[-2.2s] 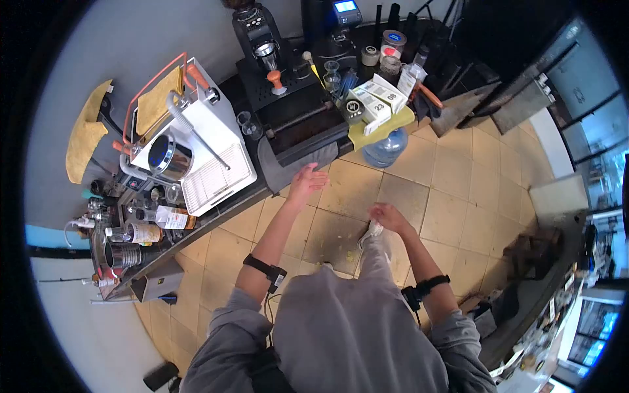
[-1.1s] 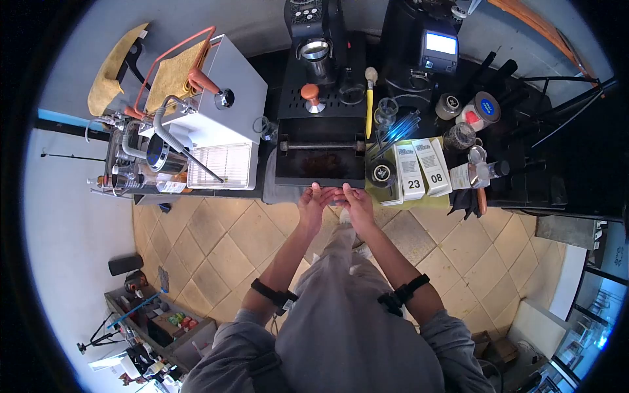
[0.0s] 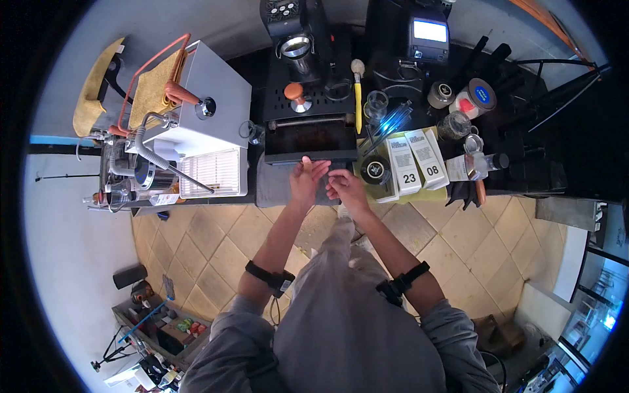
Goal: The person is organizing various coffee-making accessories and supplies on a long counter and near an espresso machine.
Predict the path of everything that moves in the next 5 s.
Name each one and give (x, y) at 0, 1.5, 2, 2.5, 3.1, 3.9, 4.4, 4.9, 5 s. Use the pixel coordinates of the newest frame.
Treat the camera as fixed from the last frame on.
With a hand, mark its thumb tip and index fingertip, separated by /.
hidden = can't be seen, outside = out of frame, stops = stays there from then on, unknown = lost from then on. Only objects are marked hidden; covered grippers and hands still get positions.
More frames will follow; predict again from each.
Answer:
black knock box drawer: (311, 141) (310, 126) stops
small glass jar with black lid: (374, 170) (371, 170) (371, 167) (369, 170) (335, 174) stops
left hand: (305, 155)/(315, 163) (305, 117)/(312, 126) (304, 113)/(314, 121) (352, 150)/(355, 166) outside (400, 378)/(416, 381) (391, 367)/(420, 373) (410, 268)/(406, 265) (400, 197)/(391, 196)
right hand: (331, 178)/(329, 176) (369, 185)/(368, 154) (370, 185)/(366, 153) (366, 184)/(364, 153) (335, 188)/(325, 160) (373, 161)/(379, 147) (378, 167)/(386, 160) (378, 166)/(383, 162) (376, 169)/(379, 164)

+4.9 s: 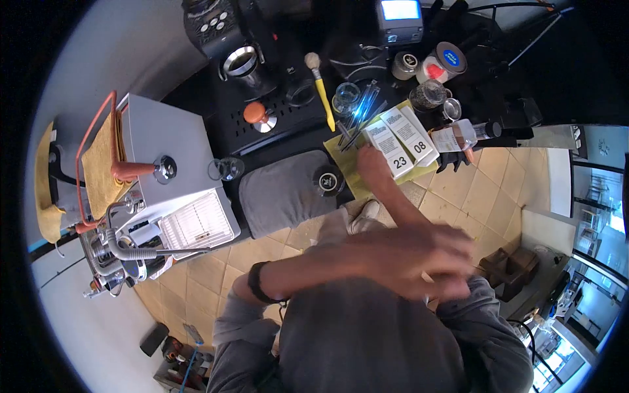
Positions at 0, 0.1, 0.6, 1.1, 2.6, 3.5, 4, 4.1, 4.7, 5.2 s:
bundle of wrapped black straws: (361, 117) (360, 118) (358, 120) (357, 125) (368, 131) (389, 169) (384, 197) (383, 208) (367, 322) (331, 373)
left hand: (458, 287)/(449, 279) (421, 210)/(408, 209) (353, 149)/(338, 147) (355, 149)/(344, 146) (368, 159)/(357, 160) (391, 211)/(380, 210) (391, 236)/(385, 238) (395, 243)/(391, 247) (355, 314)/(364, 320) (317, 378)/(329, 383)
right hand: (363, 159)/(366, 152) (361, 162)/(363, 155) (352, 165)/(354, 161) (347, 164)/(350, 177) (379, 102)/(394, 96) (395, 112)/(389, 101) (376, 140)/(372, 140) (372, 156)/(367, 156) (329, 320)/(334, 319) (308, 386)/(312, 375)

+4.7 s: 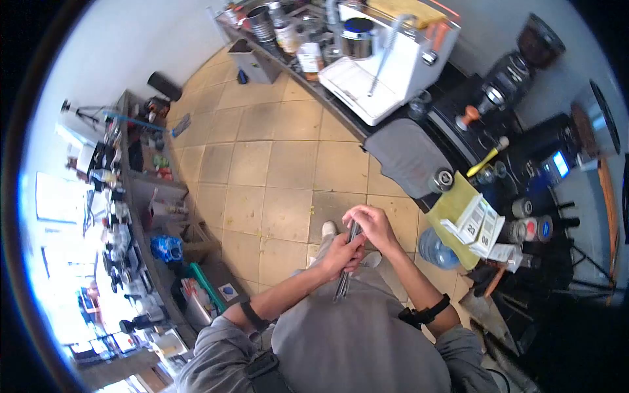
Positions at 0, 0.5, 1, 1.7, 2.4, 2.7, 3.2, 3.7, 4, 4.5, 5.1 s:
bundle of wrapped black straws: (348, 257) (236, 250) (164, 215) (130, 151) (102, 154) (88, 156) (85, 167) (93, 177) (91, 178) hidden hidden
left hand: (365, 236)/(360, 248) (240, 231)/(233, 249) (171, 199)/(170, 209) (132, 150)/(137, 159) (101, 156)/(106, 160) (89, 172)/(89, 172) (90, 178)/(90, 179) (91, 183)/(92, 183) (92, 185)/(92, 187) (90, 191)/(90, 191) (96, 149)/(98, 147)
right hand: (354, 211)/(350, 218) (218, 227)/(234, 229) (151, 200)/(159, 201) (128, 146)/(129, 147) (101, 151)/(101, 152) (88, 148)/(88, 148) (83, 163)/(83, 163) (91, 176)/(92, 175) (91, 177)/(91, 177) (81, 148)/(81, 149) (168, 116)/(171, 118)

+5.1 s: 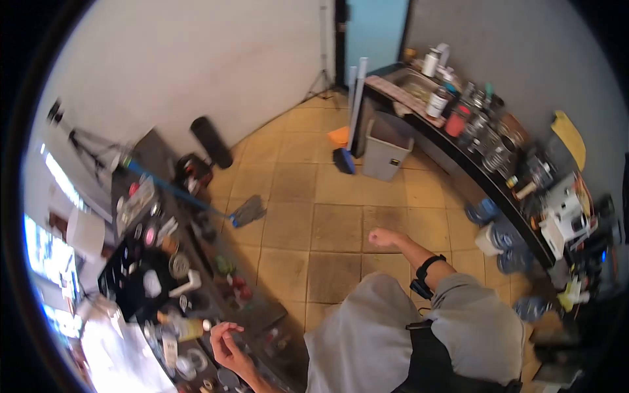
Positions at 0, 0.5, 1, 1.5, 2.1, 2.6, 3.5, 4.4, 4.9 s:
bundle of wrapped black straws: hidden (520, 204) (520, 204) (520, 204) (518, 199) (516, 201) (522, 217) (516, 203) (512, 196)
left hand: (224, 333)/(228, 326) (419, 178)/(419, 180) (454, 171)/(454, 173) (516, 208)/(518, 208) (519, 215)/(520, 212) (519, 213)/(520, 211) (533, 205)/(527, 201) (528, 193)/(525, 194) (522, 185)/(520, 184)
right hand: (371, 241)/(370, 243) (449, 281)/(449, 283) (491, 247)/(491, 251) (528, 204)/(534, 202) (520, 194)/(523, 199) (520, 197)/(521, 202) (527, 212)/(527, 219) (527, 207)/(532, 200) (526, 208)/(528, 210)

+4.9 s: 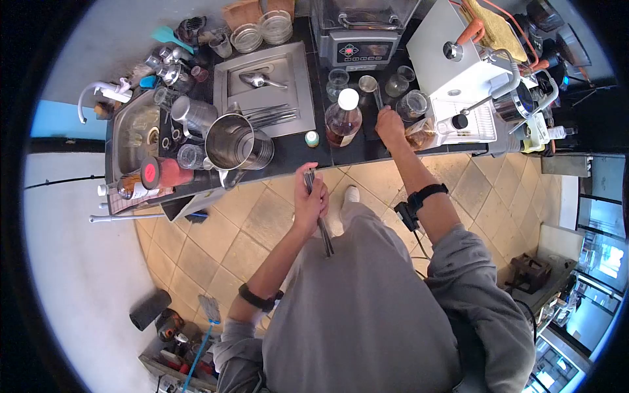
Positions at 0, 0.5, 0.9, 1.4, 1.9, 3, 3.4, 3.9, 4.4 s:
bundle of wrapped black straws: (318, 209) (308, 209) (312, 204) (304, 204) (296, 232) (299, 356) outside outside outside
small bunch of wrapped black straws: (382, 114) (387, 112) (395, 106) (326, 194) (296, 232) (298, 361) outside outside outside
left hand: (321, 175)/(319, 166) (308, 173)/(308, 167) (313, 171)/(314, 182) (291, 177)/(304, 186) (284, 212)/(290, 218) (297, 362)/(304, 362) outside outside outside
right hand: (382, 117)/(387, 113) (381, 115)/(388, 114) (387, 111)/(397, 113) (316, 210)/(320, 211) (296, 247)/(301, 238) (287, 373)/(286, 365) outside outside outside

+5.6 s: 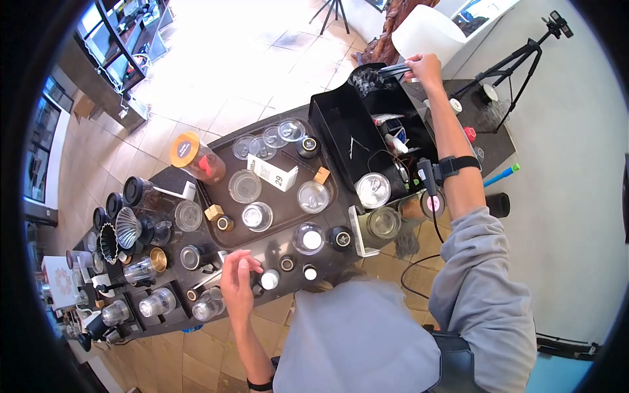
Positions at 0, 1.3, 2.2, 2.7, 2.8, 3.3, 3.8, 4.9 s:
bundle of wrapped black straws: (391, 72) (386, 62) (389, 68) (365, 77) (368, 78) (362, 79) (363, 79) hidden
small bunch of wrapped black straws: (391, 72) (386, 62) (389, 68) (365, 77) (368, 78) (362, 79) (363, 79) hidden
left hand: (244, 261)/(250, 254) (257, 250)/(262, 245) (261, 245)/(265, 239) (263, 240)/(268, 236) (262, 243)/(267, 238) (262, 244)/(267, 238) (258, 248)/(263, 243) (235, 286)/(243, 288)
right hand: (406, 62)/(406, 64) (395, 43)/(397, 45) (403, 53)/(404, 55) (373, 57)/(375, 59) (378, 61)/(379, 62) (358, 79)/(361, 77) (361, 78)/(371, 67) (433, 164)/(424, 161)

